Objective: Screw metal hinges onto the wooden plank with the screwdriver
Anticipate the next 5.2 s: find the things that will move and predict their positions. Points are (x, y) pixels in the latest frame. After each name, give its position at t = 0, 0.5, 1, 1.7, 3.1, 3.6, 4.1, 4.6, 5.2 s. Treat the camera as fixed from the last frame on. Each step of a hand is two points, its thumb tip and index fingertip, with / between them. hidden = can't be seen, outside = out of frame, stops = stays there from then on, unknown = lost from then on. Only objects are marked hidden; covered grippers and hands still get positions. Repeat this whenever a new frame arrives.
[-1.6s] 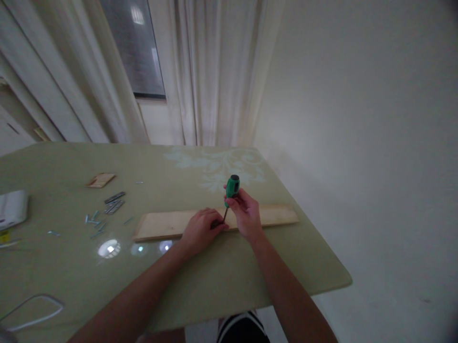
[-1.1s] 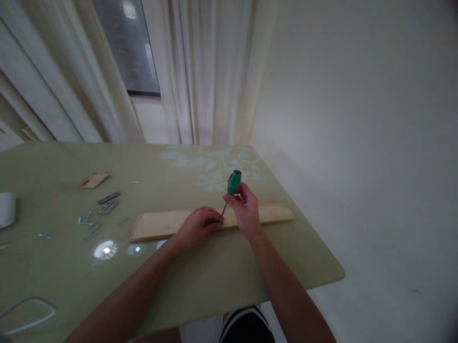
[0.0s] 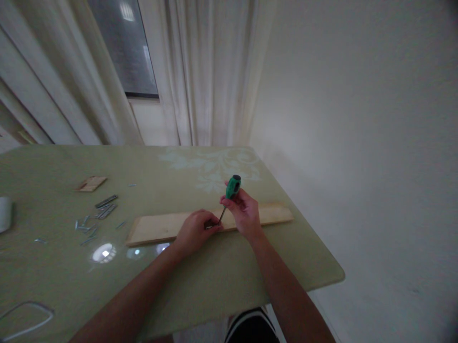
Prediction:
green-handled screwdriver: (229, 197) (227, 196) (232, 197) (232, 199) (234, 199) (232, 201) (234, 195) (240, 194) (240, 194)
small metal hinge: hidden hidden hidden hidden (207, 225) (207, 225) (210, 225) (204, 225) (124, 196)
small silver screw: hidden hidden hidden (218, 229) hidden hidden (115, 211) stops
left hand: (221, 226)/(219, 227) (220, 226)/(218, 227) (220, 226)/(222, 228) (220, 221)/(218, 223) (142, 190)/(138, 190) (154, 192)/(151, 193) (210, 218)/(209, 216) (208, 226)/(207, 225) (128, 191)/(132, 193)
right hand: (223, 199)/(225, 188) (224, 200)/(229, 185) (228, 196)/(230, 186) (232, 188)/(233, 183) (233, 190)/(235, 186) (231, 190)/(233, 187) (238, 189)/(247, 186) (248, 187)/(254, 187) (246, 188)/(252, 187)

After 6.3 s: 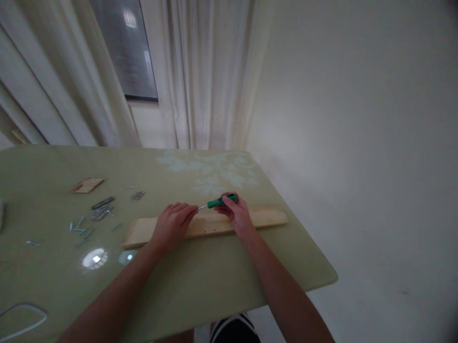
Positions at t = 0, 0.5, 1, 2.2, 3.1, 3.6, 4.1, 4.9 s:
green-handled screwdriver: (214, 203) (208, 206) (206, 207) (233, 190) (225, 190) (213, 191) (180, 192) (140, 193)
long wooden plank: (207, 224) (207, 224) (207, 224) (166, 216) (143, 214) stops
left hand: (197, 212)/(198, 211) (197, 213)/(200, 205) (196, 212)/(198, 210) (181, 213)/(173, 205) (174, 205)/(173, 201) (193, 203)/(194, 201) (167, 192)/(169, 191) (126, 196)/(128, 191)
right hand: (223, 198)/(224, 197) (216, 207)/(217, 199) (217, 205)/(213, 199) (249, 187)/(248, 189) (240, 190)/(241, 189) (230, 196)/(232, 193) (219, 200)/(217, 195) (229, 195)/(225, 195)

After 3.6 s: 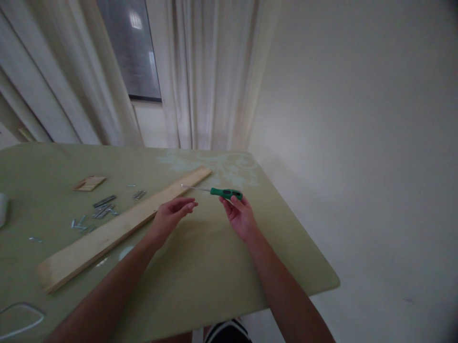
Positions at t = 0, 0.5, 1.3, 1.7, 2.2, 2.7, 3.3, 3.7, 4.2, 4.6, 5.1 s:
green-handled screwdriver: (214, 191) (180, 192) (142, 191) stops
left hand: (194, 203)/(195, 201) (169, 191)/(170, 191) (128, 194)/(130, 190) (126, 197)/(123, 190) (119, 200)/(116, 196) (126, 194)/(126, 192) (221, 232)/(227, 241) (215, 219)/(220, 212) (221, 241)/(216, 242) (219, 233)/(224, 242) (215, 230)/(224, 240)
right hand: (232, 197)/(233, 194) (220, 201)/(218, 195) (230, 196)/(226, 196) (230, 196)/(226, 196) (231, 195)/(226, 196) (222, 197)/(219, 201) (210, 206)/(193, 232) (209, 204)/(198, 207) (190, 228)/(184, 246) unknown

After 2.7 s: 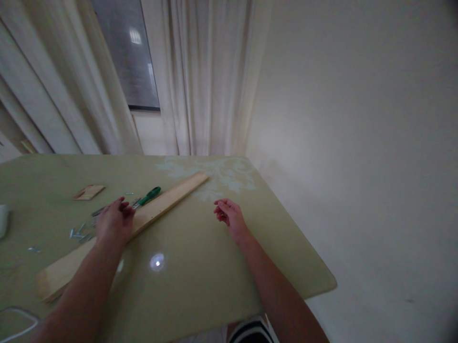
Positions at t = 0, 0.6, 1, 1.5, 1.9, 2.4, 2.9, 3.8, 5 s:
long wooden plank: (140, 220) (140, 220) (140, 220) (140, 220) (140, 220) (140, 220) (140, 220) (139, 220) (210, 274)
left hand: (124, 202)/(123, 200) (217, 237)/(223, 246) (210, 224)/(216, 217) (217, 245)/(212, 247) (214, 238)/(219, 246) (210, 235)/(220, 245) unknown
right hand: (218, 202)/(215, 206) (206, 211)/(189, 237) (205, 209)/(194, 212) (186, 234)/(180, 252) unknown

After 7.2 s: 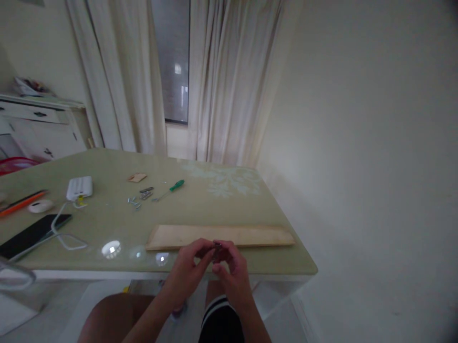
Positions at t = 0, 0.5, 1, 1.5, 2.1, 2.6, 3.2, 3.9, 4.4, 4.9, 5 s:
green-handled screwdriver: (170, 191) (170, 191) (170, 191) (170, 191) (170, 191) (170, 191) (170, 191) (170, 191) (170, 191) (181, 191) (186, 189)
long wooden plank: (220, 235) (220, 235) (216, 248) (215, 255) stops
small metal hinge: (218, 251) (233, 280) (224, 286) (215, 292) (211, 307) (220, 276) (219, 271) (225, 268) stops
left hand: (215, 250)/(218, 249) (222, 257)/(223, 259) (210, 259)/(208, 237) (208, 295)/(208, 300) (214, 326)/(211, 330) (220, 282)/(218, 287) (216, 274)/(216, 290) (215, 269)/(220, 265) stops
right hand: (215, 258)/(216, 244) (235, 274)/(229, 270) (248, 317)/(238, 318) (222, 308)/(218, 285) (213, 324)/(202, 307) (220, 277)/(216, 287) (222, 263)/(220, 283) (234, 266)/(235, 278) (184, 198)/(181, 192) (182, 189)/(178, 191) (187, 190)/(184, 190)

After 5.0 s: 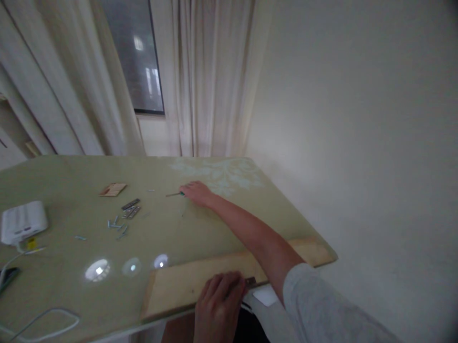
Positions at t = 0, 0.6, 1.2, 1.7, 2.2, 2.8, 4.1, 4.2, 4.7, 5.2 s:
green-handled screwdriver: (182, 193) (294, 243) (263, 221) (265, 244) (263, 253) (264, 255) (265, 258) (264, 259) (268, 261) (272, 263)
small metal hinge: (250, 282) (262, 295) (264, 292) (265, 291) (263, 292) (264, 292) (264, 290) stops
left hand: (240, 287)/(246, 280) (242, 287)/(242, 281) (241, 285)/(241, 282) (241, 286)/(242, 282) (238, 286)/(241, 282) (238, 285)/(238, 280) (237, 286)/(238, 283) (238, 286)/(239, 283) (231, 225)/(235, 225) (230, 211)/(232, 214)
right hand: (185, 195)/(181, 195) (288, 240)/(296, 219) (253, 196)/(254, 194) (249, 215)/(256, 223) (247, 226)/(255, 233) (248, 229)/(255, 235) (250, 234)/(257, 242) (248, 241)/(255, 250) (241, 277)/(254, 289) (252, 249)/(261, 263)

